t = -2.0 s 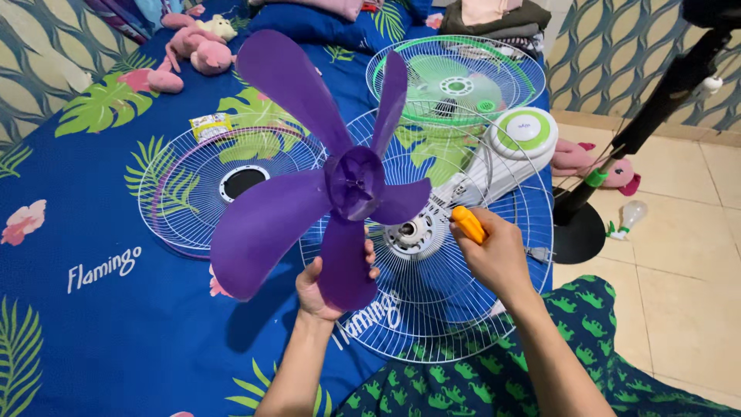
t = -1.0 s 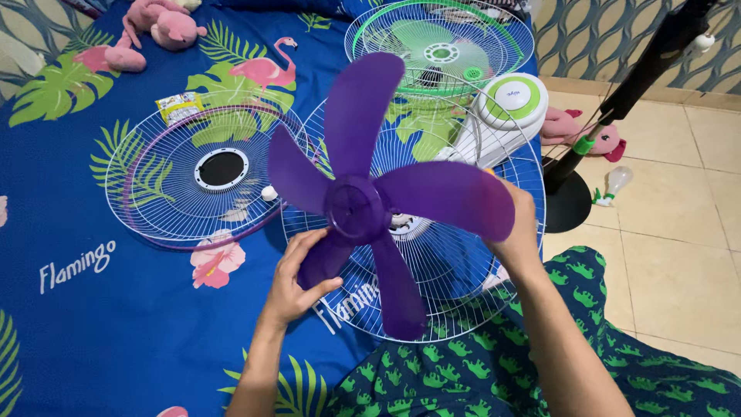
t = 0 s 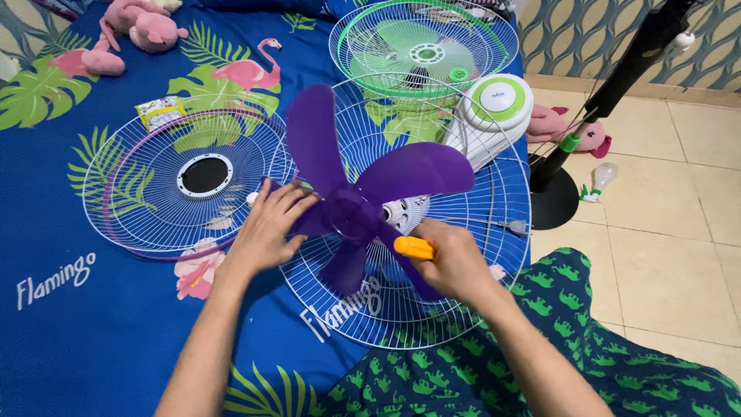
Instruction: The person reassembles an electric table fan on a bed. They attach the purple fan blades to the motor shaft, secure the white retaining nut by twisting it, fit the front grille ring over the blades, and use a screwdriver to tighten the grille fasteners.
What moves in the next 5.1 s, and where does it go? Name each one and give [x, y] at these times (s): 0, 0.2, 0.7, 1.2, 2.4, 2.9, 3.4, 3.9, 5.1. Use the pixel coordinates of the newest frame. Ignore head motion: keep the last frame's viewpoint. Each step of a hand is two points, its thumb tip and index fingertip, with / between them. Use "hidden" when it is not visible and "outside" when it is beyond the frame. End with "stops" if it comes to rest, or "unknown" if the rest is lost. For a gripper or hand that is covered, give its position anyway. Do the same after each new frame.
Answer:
purple five-blade fan propeller: [352, 213] [354, 214] [355, 219] [362, 224] [378, 233] [375, 234] [376, 228] [372, 220] [283, 191]
orange-handled screwdriver: [417, 248] [407, 257] [446, 253] [494, 226] [556, 214] [608, 188] [496, 180] [449, 160] [445, 117]
white fan body with rear grille: [415, 206] [415, 206] [415, 206] [457, 190] [437, 187] [436, 182] [440, 179] [427, 185] [404, 153]
left hand: [304, 240]/[314, 193] [341, 241]/[315, 195] [375, 233]/[334, 197] [376, 240]/[343, 194] [403, 248]/[360, 208] [401, 247]/[358, 208] [394, 242]/[356, 205] [385, 242]/[350, 206] [266, 191]/[271, 180]
right hand: [413, 256]/[412, 244] [406, 262]/[410, 252] [437, 266]/[435, 248] [469, 231]/[465, 226] [522, 200]/[519, 196] [560, 183]/[562, 184] [476, 199]/[479, 198] [449, 190]/[450, 145] [427, 169]/[458, 124]

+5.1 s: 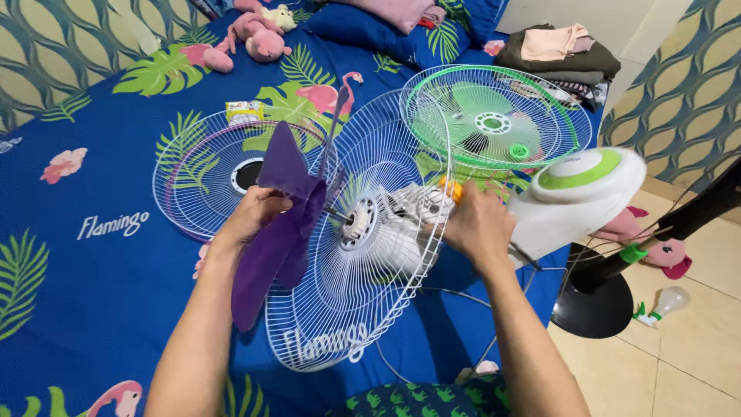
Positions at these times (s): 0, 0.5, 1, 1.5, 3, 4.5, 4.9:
purple five-blade fan propeller: [301, 208] [279, 197] [276, 213] [285, 209] [292, 217] [323, 241] [329, 247]
orange-handled screwdriver: [454, 190] [445, 185] [438, 191] [437, 191] [433, 200] [443, 225] [443, 227]
white fan body with rear grille: [417, 208] [401, 206] [395, 211] [391, 210] [390, 216] [404, 235] [405, 237]
left hand: [286, 205]/[295, 196] [262, 180]/[279, 166] [275, 180]/[280, 193] [276, 181]/[287, 196] [298, 181]/[277, 221] [328, 263]/[305, 217] [333, 278]/[320, 221]
right hand: [425, 230]/[465, 199] [418, 223]/[461, 196] [408, 239]/[455, 201] [406, 229]/[452, 199] [399, 238]/[445, 212] [416, 258]/[449, 225] [418, 262]/[449, 232]

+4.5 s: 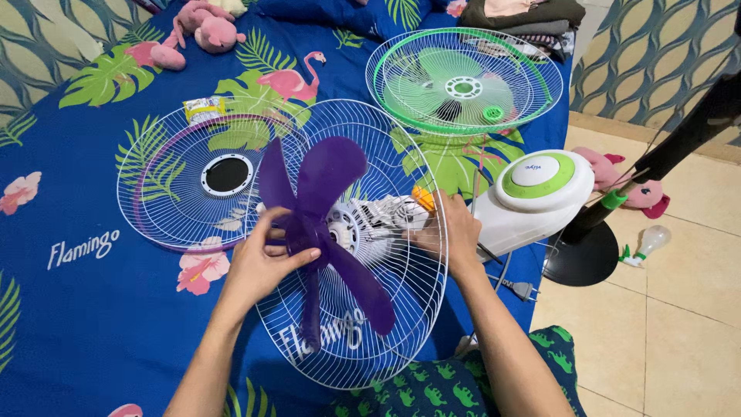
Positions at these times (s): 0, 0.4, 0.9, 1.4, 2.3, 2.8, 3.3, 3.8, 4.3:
purple five-blade fan propeller: [306, 235] [312, 240] [319, 239] [322, 242] [337, 251] [337, 250] [338, 259] [326, 259] [319, 252]
orange-handled screwdriver: [426, 200] [426, 203] [429, 204] [433, 209] [433, 213] [450, 211] [535, 202] [348, 246] [291, 232]
white fan body with rear grille: [388, 217] [390, 218] [389, 221] [391, 226] [399, 230] [404, 229] [414, 230] stops
left hand: [314, 256]/[284, 213] [321, 271]/[300, 215] [336, 268]/[308, 216] [337, 272]/[314, 216] [358, 280]/[331, 221] [361, 275]/[327, 222] [359, 284]/[328, 229] [307, 274]/[290, 243] [235, 203]/[236, 194]
right hand: [404, 238]/[432, 199] [405, 241]/[433, 206] [411, 237]/[435, 203] [412, 238]/[436, 205] [414, 248]/[434, 212] [437, 232]/[455, 202] [511, 205]/[524, 204] [337, 259]/[351, 249] [279, 243]/[291, 231]

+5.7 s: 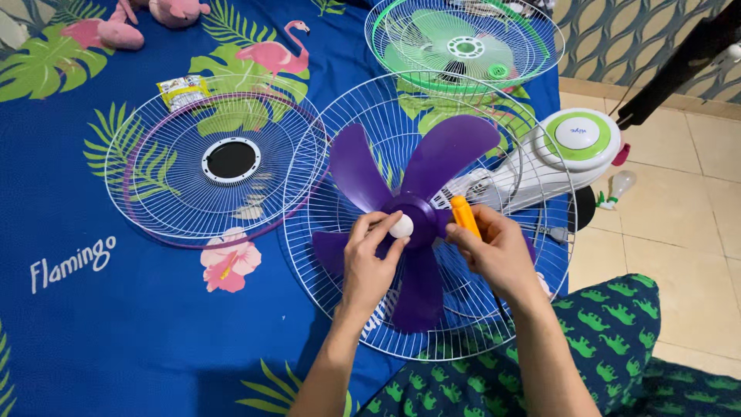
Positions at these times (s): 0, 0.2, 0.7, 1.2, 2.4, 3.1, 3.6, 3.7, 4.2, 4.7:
orange-handled screwdriver: [467, 222] [468, 227] [446, 231] [411, 237] [405, 250] [405, 238] [456, 228] [465, 227] [471, 247] [471, 244]
white retaining nut: [401, 226] [403, 227] [404, 228] hidden [407, 224] [402, 221] [395, 247] [395, 240] [421, 257] [391, 240]
left hand: [406, 240]/[399, 214] [410, 241]/[403, 214] [410, 241]/[403, 214] [403, 239]/[379, 199] [394, 248]/[373, 210] [394, 248]/[382, 217] [414, 242]/[405, 223] [414, 240]/[402, 223] [436, 272]/[411, 253] [401, 254]/[388, 228]
right hand: [450, 228]/[450, 226] [451, 233]/[451, 231] [432, 239]/[442, 227] [411, 246]/[398, 218] [411, 252]/[397, 222] [403, 248]/[405, 218] [440, 232]/[449, 209] [449, 235]/[459, 213] [436, 264]/[425, 253] [438, 256]/[434, 250]

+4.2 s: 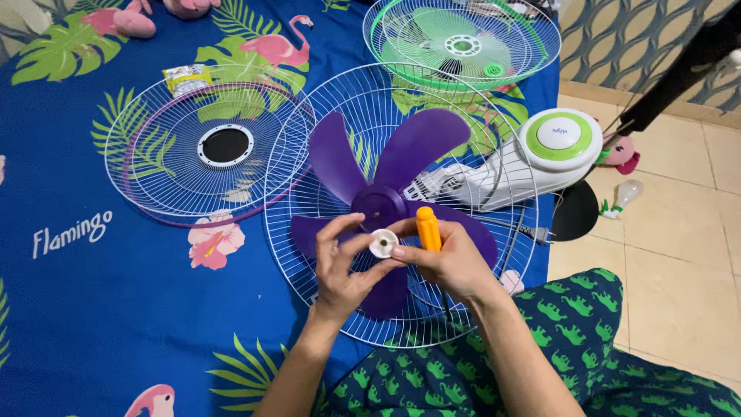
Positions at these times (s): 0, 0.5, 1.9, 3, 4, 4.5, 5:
orange-handled screwdriver: [431, 235] [436, 234] [424, 242] [403, 213] [416, 218] stops
white retaining nut: [383, 243] [360, 226] [369, 221] [376, 215] stops
left hand: [396, 258]/[370, 237] [368, 241]/[356, 214] [377, 233]/[368, 210] [379, 227]/[379, 204] [384, 227]/[376, 205] [382, 235]/[365, 202] [383, 228]/[360, 198]
right hand: [394, 249]/[387, 239] [403, 243]/[401, 239] [398, 256]/[395, 250] [388, 218]/[394, 203] [416, 224]/[421, 212] stops

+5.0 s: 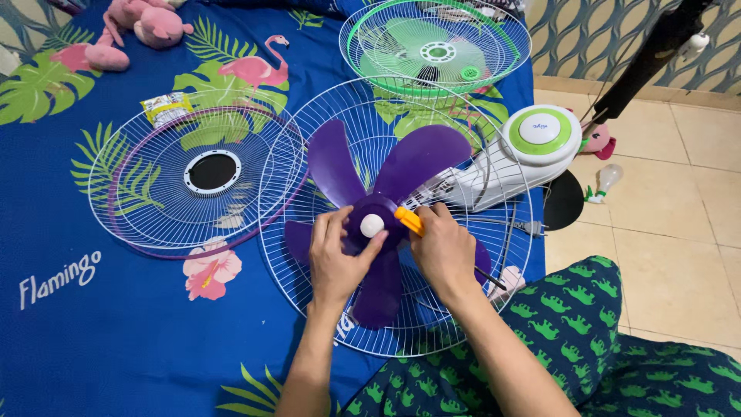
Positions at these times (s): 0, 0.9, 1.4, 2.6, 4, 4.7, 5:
left hand: [382, 234]/[356, 207] [368, 249]/[354, 222] [372, 252]/[355, 218] [372, 247]/[353, 232] [381, 237]/[371, 211] [370, 233]/[358, 216] [378, 237]/[367, 219]

